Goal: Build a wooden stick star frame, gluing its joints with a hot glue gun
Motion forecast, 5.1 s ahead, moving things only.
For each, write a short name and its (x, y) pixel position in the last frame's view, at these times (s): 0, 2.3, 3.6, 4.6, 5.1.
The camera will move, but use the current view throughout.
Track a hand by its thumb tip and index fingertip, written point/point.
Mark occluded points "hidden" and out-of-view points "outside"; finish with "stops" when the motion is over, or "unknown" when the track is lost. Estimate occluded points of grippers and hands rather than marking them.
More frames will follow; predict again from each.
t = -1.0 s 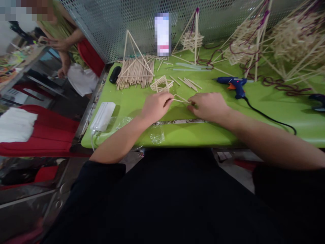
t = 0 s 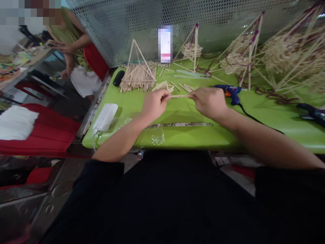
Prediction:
small wooden stick triangle: (180, 96) (176, 93) stops
left hand: (168, 98)/(171, 99) (160, 91)/(165, 95) (163, 87)/(165, 87) (160, 86)/(165, 88) (161, 87)/(165, 90)
right hand: (192, 96)/(190, 97) (187, 90)/(182, 93) (186, 89)/(185, 92) stops

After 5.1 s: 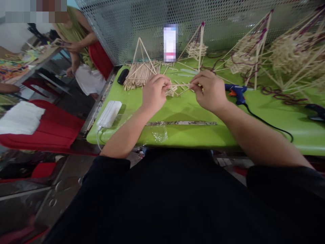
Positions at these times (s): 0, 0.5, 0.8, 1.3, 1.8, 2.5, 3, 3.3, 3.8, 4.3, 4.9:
right hand: (191, 85)/(189, 88) (191, 85)/(189, 89) (190, 85)/(188, 88) (190, 85)/(188, 87) (192, 84)/(188, 86) (189, 87)/(188, 88) (190, 89)/(191, 91) (188, 89)/(190, 91) (187, 85)/(189, 83) (189, 84)/(189, 76) (194, 79)/(192, 78)

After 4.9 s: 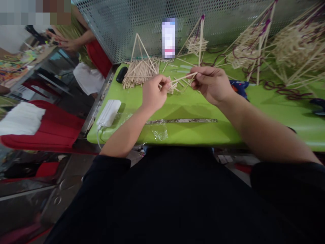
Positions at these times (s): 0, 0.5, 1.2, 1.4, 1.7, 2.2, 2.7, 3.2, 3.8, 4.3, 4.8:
small wooden stick triangle: (183, 81) (178, 69) (177, 67) (178, 68) (177, 67) (181, 67) (182, 64) (178, 69) (178, 69) (184, 61) (189, 57)
left hand: (169, 83)/(170, 85) (163, 73)/(164, 78) (164, 72)/(162, 75) (164, 72)/(161, 76) (163, 72)/(160, 76) (166, 74)/(164, 77) (171, 77)/(168, 79) (169, 77)/(167, 82) (168, 77)/(167, 83) (169, 80)/(169, 76) (172, 83)/(171, 65)
right hand: (194, 75)/(192, 74) (193, 72)/(192, 76) (182, 83)/(188, 89) (192, 70)/(199, 79) (194, 68)/(205, 71) (186, 76)/(189, 76) (194, 70)/(195, 78) (191, 78)/(195, 85) (193, 76)/(196, 85) (197, 67)/(201, 78) (206, 71)/(201, 80)

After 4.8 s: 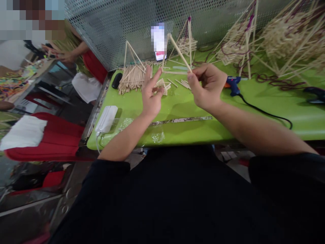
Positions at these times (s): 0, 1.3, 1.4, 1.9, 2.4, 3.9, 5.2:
small wooden stick triangle: (175, 60) (181, 59) (180, 60) (172, 68) (170, 71) (169, 71) (179, 76)
left hand: (164, 85)/(161, 68) (158, 75)/(159, 88) (157, 75)/(160, 88) (167, 80)/(166, 80) (166, 83)/(165, 79) (164, 81)/(164, 80) (169, 89)/(164, 85)
right hand: (191, 72)/(190, 80) (191, 61)/(200, 72) (191, 62)/(199, 73) (184, 68)/(192, 75) (178, 76)/(185, 78) (185, 69)/(186, 78) (192, 70)/(201, 61)

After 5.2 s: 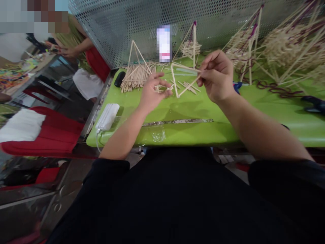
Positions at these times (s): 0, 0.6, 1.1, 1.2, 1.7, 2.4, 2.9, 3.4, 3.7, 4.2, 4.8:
small wooden stick triangle: (183, 78) (177, 73) (176, 71) (177, 74) (175, 76) (166, 67) (161, 68) (164, 69) (164, 66) (165, 66) (160, 64)
left hand: (172, 90)/(167, 85) (174, 88)/(172, 93) (172, 84)/(169, 89) (172, 85)/(168, 90) (170, 86)/(167, 91) (163, 78)/(162, 81) (160, 75)/(157, 81) (162, 75)/(160, 82) (162, 75)/(160, 83) (163, 76)/(162, 82) (159, 70)/(157, 79)
right hand: (197, 72)/(206, 64) (197, 69)/(204, 66) (199, 63)/(186, 70) (196, 66)/(187, 77) (192, 71)/(198, 81) (214, 55)/(216, 61) (171, 111)/(170, 110) (172, 109)/(172, 112) (177, 91)/(181, 94) (174, 96)/(175, 97) (171, 94)/(177, 97)

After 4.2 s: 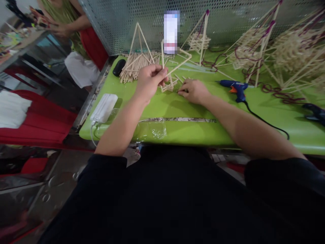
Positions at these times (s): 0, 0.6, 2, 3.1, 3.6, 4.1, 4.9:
small wooden stick triangle: (173, 58) (167, 54) stops
left hand: (170, 69)/(167, 76) (166, 61)/(162, 71) (167, 64)/(165, 71) (167, 64)/(166, 70) (167, 65)/(165, 73) (168, 63)/(166, 72) (167, 66)/(166, 74)
right hand: (177, 92)/(178, 94) (174, 90)/(181, 93) (174, 107)/(176, 111) (174, 107)/(178, 110) (176, 102)/(176, 105) (171, 103)/(171, 107) (171, 102)/(175, 106)

